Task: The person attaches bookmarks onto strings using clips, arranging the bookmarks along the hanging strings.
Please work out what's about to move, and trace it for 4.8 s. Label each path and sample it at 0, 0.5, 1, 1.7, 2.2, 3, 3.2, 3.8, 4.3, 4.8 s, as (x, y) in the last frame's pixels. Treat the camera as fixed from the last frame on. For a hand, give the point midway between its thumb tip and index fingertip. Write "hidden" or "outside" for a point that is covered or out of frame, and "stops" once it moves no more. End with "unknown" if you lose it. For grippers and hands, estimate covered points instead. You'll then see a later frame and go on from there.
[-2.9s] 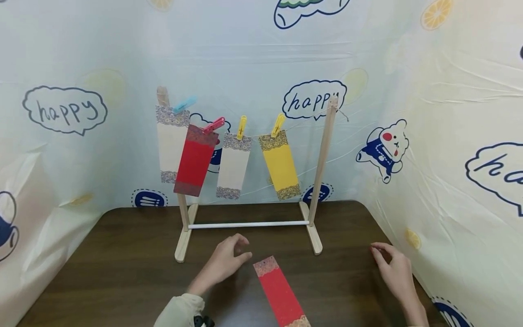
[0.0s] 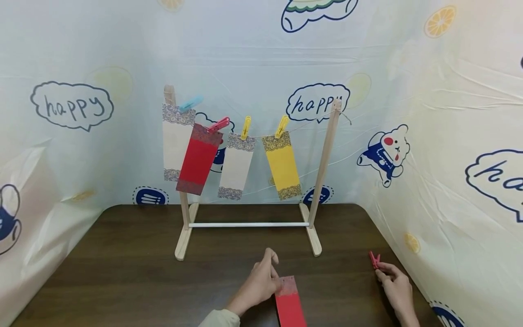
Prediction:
red bookmark with patterned ends: (291, 314) (292, 300) (284, 292) (276, 283) (271, 282) (266, 282) (267, 285) (273, 268) (276, 245) (284, 243)
red clothespin: (375, 261) (375, 261) (373, 268) (378, 264) (382, 260) (372, 265) (370, 262) (373, 241) (368, 216) (364, 194)
left hand: (271, 276) (274, 259) (270, 253) (263, 244) (265, 239) (261, 239) (262, 243) (264, 233) (269, 214) (280, 207)
right hand: (371, 267) (367, 266) (371, 275) (375, 267) (379, 262) (362, 266) (359, 261) (365, 237) (359, 214) (356, 192)

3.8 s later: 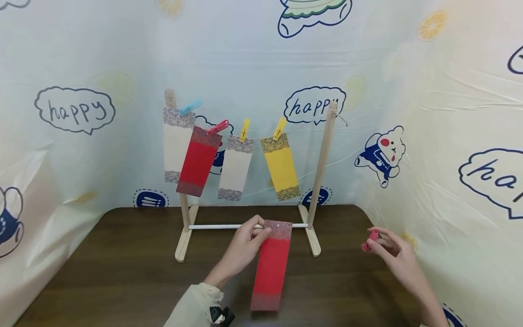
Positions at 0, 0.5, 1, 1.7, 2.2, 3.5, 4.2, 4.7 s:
red bookmark with patterned ends: (271, 266) (274, 244) (282, 241) (303, 212) (307, 188) (323, 159) (320, 157) (319, 157)
red clothespin: (370, 240) (364, 214) (359, 193) (346, 168) (343, 143) (324, 108) (318, 108) (317, 110)
left hand: (263, 232) (267, 213) (278, 206) (294, 189) (296, 165) (304, 137) stops
right hand: (362, 236) (356, 213) (352, 191) (340, 166) (337, 140) (314, 104) (308, 100) (309, 101)

